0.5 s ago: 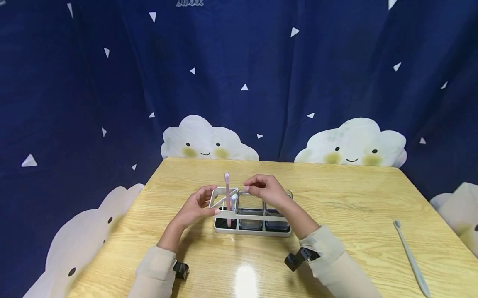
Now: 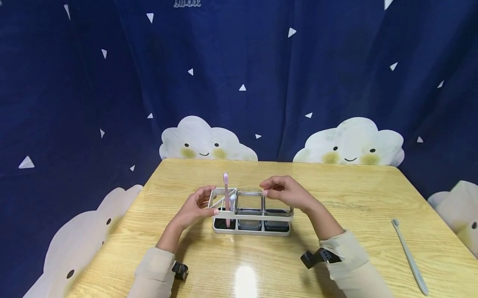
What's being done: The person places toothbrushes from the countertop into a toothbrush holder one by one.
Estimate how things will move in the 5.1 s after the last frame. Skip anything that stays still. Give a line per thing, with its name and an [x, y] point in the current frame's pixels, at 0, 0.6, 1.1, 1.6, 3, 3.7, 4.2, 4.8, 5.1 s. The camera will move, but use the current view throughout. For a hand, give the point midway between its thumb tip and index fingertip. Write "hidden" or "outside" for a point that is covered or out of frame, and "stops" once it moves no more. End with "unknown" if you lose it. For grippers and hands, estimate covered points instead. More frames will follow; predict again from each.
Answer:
right hand: [264, 190] [284, 194] [304, 194] [323, 192] [365, 213] [390, 223] [400, 226] [405, 231] [400, 234]

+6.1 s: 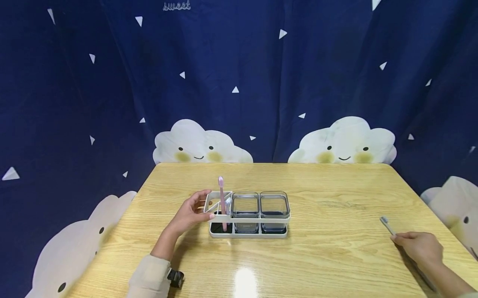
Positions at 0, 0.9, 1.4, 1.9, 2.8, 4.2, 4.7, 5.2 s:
gray toothbrush: [407, 252] [405, 245] [408, 236] [405, 230] [392, 211] [357, 196] [342, 190] [324, 183]
right hand: [397, 237] [396, 228] [402, 219] [406, 215] [397, 202] [361, 187] [347, 181] [331, 174]

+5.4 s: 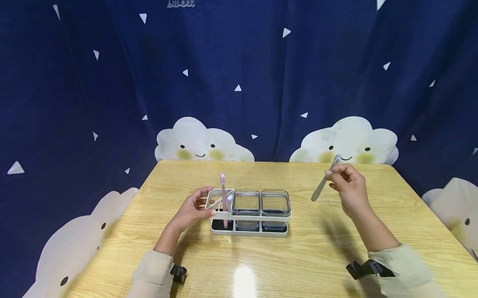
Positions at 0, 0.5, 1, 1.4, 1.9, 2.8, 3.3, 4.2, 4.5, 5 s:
gray toothbrush: [326, 178] [316, 170] [305, 167] [286, 167] [266, 168] [242, 171] [231, 178] [223, 191] [222, 195] [220, 202]
right hand: [330, 171] [321, 165] [310, 161] [291, 160] [271, 162] [247, 164] [234, 172] [225, 185] [223, 189] [222, 198]

